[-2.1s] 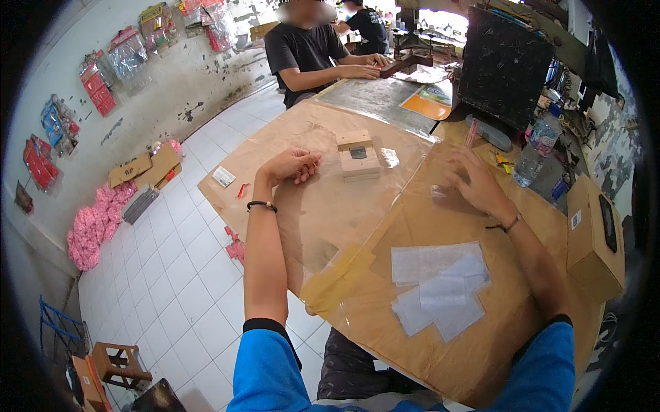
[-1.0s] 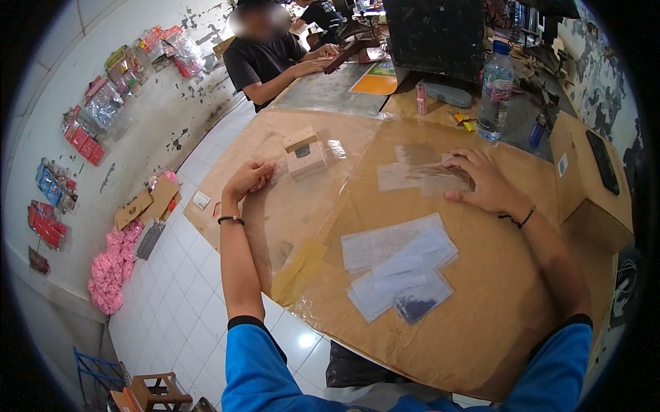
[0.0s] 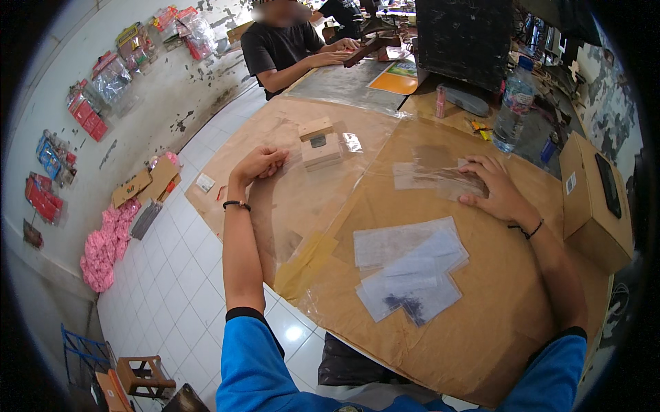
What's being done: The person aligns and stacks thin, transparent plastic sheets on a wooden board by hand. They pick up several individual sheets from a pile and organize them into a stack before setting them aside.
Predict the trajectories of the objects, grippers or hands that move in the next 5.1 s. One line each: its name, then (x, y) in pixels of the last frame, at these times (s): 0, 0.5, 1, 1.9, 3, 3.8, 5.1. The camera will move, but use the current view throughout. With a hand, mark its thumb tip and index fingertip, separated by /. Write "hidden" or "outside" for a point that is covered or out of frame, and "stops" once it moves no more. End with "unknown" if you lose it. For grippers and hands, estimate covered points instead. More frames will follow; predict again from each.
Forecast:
stack of clear plastic sheets: (433, 176) (433, 176) (433, 176) (435, 183) (449, 179) stops
left hand: (286, 150)/(281, 163) (287, 151)/(281, 164) (286, 150)/(283, 162) (388, 185)/(390, 153) (437, 187)/(433, 168) (433, 204)/(435, 171) (424, 188)/(420, 176)
right hand: (463, 201)/(465, 172) (463, 201)/(465, 173) (463, 201)/(466, 172) (459, 207)/(461, 175) (460, 182)/(465, 161) (464, 206)/(466, 164) (467, 196)/(465, 170)

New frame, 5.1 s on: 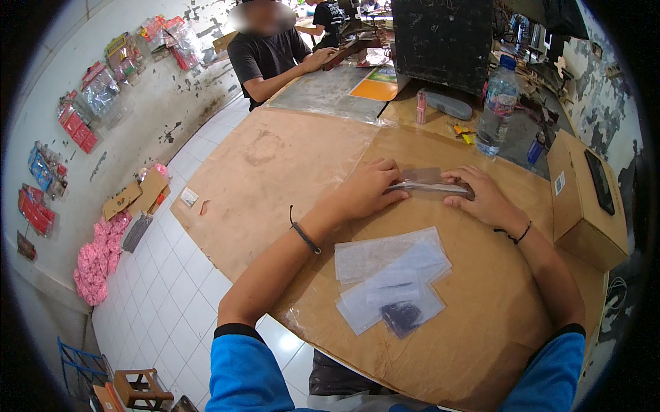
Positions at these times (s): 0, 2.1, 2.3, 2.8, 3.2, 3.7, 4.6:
left hand: (404, 197)/(400, 184) (397, 170)/(400, 156) (397, 179)/(399, 160) (391, 160)/(388, 147) (395, 174)/(390, 146) (392, 165)/(385, 149) (402, 204)/(393, 155)
right hand: (449, 203)/(447, 177) (464, 163)/(461, 189) (464, 162)/(461, 185) (459, 167)/(453, 168) (465, 161)/(460, 160) (459, 170)/(455, 171) (464, 169)/(459, 158)

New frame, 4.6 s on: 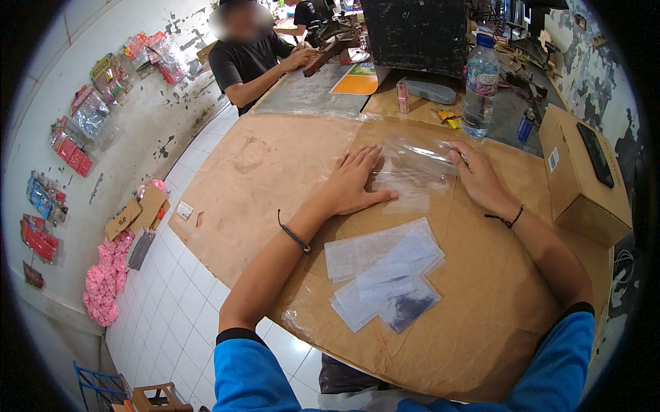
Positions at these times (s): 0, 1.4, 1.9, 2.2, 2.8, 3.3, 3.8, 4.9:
stack of clear plastic sheets: (415, 173) (409, 197) (402, 198) (406, 193) (408, 193) (438, 180) stops
single clear plastic sheet: hidden hidden hidden hidden hidden (423, 171) (281, 173) (286, 168)
left hand: (392, 197)/(378, 148) (389, 225)/(392, 155) (378, 223)/(388, 161) (383, 220)/(391, 164) (377, 209)/(384, 167) (402, 177)/(397, 140) (255, 156)/(254, 171) (264, 166)/(256, 185)
right hand: (452, 155)/(446, 144) (442, 171)/(440, 168) (440, 177)/(437, 172) (440, 178)/(438, 173) (440, 177)/(439, 170) (453, 146)/(455, 149) (290, 144)/(299, 145) (307, 150)/(310, 146)

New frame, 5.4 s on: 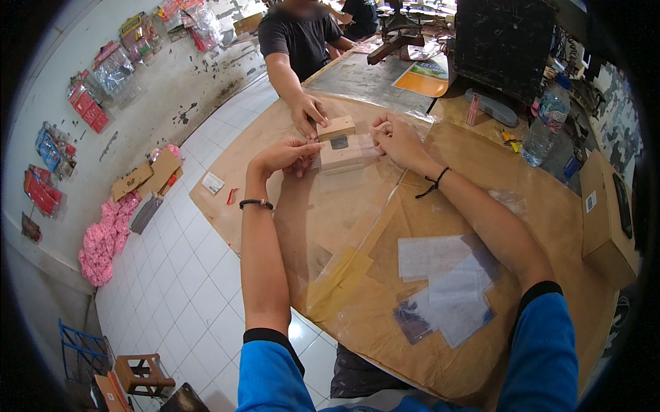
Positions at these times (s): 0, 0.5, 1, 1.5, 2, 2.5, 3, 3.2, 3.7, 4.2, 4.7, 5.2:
left hand: (320, 144)/(308, 163) (324, 145)/(311, 160) (322, 142)/(313, 157) (321, 143)/(312, 158) (322, 143)/(312, 159) (313, 144)/(308, 156) (315, 146)/(310, 160) (317, 146)/(310, 159) (315, 147)/(307, 160) (319, 137)/(318, 153) (293, 112)/(290, 115) (341, 97)/(360, 91)
right hand: (374, 134)/(375, 128) (377, 129)/(379, 127) (378, 128)/(380, 124) (377, 130)/(379, 126) (376, 131)/(379, 128) (377, 127)/(381, 127) (379, 127)/(383, 124) (380, 134)/(381, 129) (377, 132)/(379, 128) (427, 42)/(410, 47) (507, 216)/(502, 188) (507, 232)/(504, 206)

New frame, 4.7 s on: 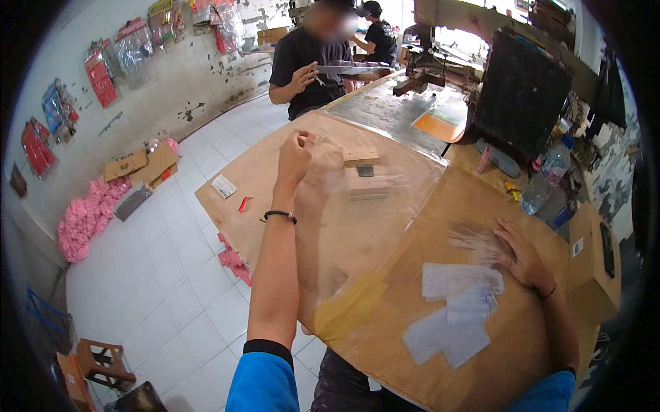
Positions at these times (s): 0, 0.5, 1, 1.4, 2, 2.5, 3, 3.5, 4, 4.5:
left hand: (313, 134)/(309, 137) (390, 133)/(403, 130) (477, 244)/(475, 248) (462, 251)/(466, 254) (472, 261)/(476, 261) (479, 263)/(484, 264) (496, 265)/(497, 265) (490, 265)/(498, 277) (480, 243)/(494, 265) (486, 243)/(497, 257)
right hand: (498, 255)/(495, 231) (497, 269)/(496, 246) (495, 273)/(492, 247) (496, 271)/(493, 248) (496, 268)/(493, 246) stops

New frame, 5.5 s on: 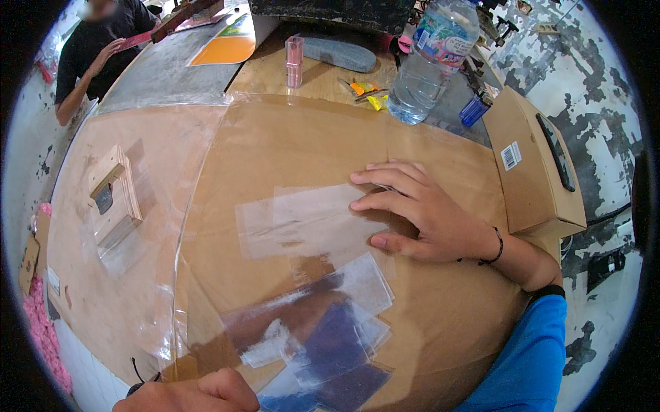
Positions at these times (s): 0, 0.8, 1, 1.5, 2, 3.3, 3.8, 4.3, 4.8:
plastic water bottle with blue cap: (432, 60) (432, 60) (432, 60) (432, 60) (432, 60) (440, 53) (423, 50) stops

